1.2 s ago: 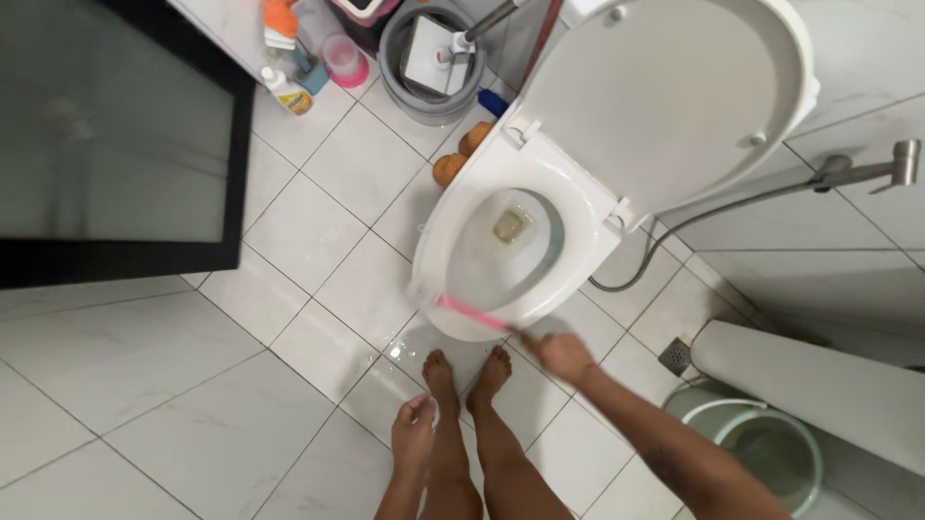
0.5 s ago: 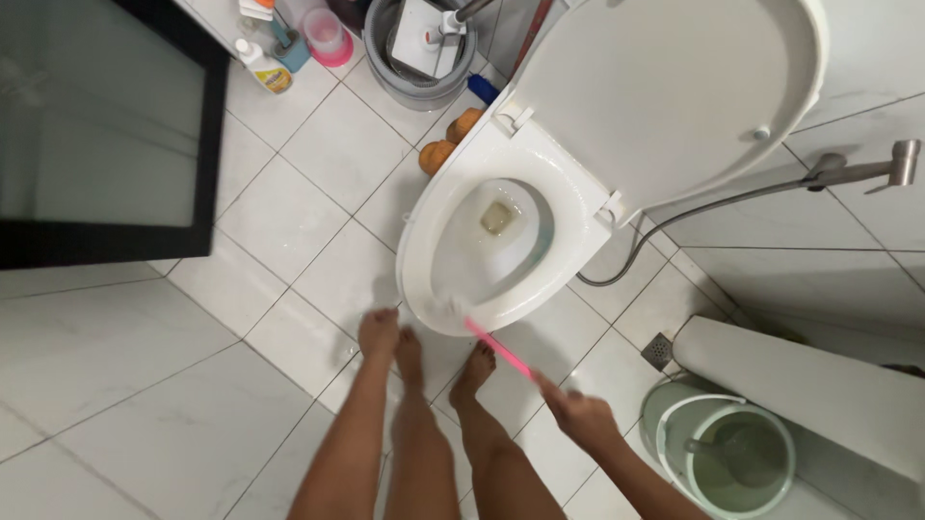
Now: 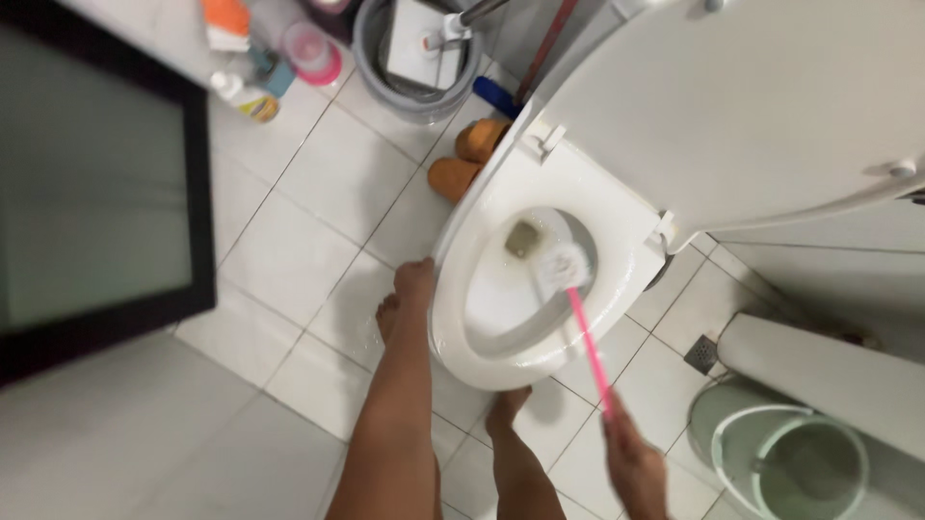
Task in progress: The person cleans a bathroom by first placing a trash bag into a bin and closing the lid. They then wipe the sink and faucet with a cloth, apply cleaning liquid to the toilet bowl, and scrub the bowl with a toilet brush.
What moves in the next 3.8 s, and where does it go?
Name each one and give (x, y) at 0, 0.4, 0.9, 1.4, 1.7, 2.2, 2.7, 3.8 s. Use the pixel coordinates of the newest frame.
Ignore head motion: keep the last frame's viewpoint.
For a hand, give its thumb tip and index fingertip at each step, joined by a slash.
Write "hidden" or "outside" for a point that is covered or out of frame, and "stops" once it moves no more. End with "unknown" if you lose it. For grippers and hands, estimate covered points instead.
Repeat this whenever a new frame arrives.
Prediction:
pink toilet brush with white bristles: (587, 339) (507, 312) (450, 270) (449, 276) (451, 271) (450, 276) (526, 336) (528, 328)
left hand: (429, 258)/(429, 274) (413, 276)/(409, 293) (422, 304)/(423, 316) (434, 256)/(435, 262) (453, 191)/(455, 197) (416, 212)/(416, 219) (423, 358)/(423, 359) (396, 362)/(402, 366)
right hand: (605, 416)/(614, 385) (500, 402)/(521, 388) (430, 352)/(455, 336) (440, 375)/(459, 361) (449, 361)/(461, 363) (447, 358)/(466, 344) (506, 386)/(518, 380) (543, 363)/(546, 347)

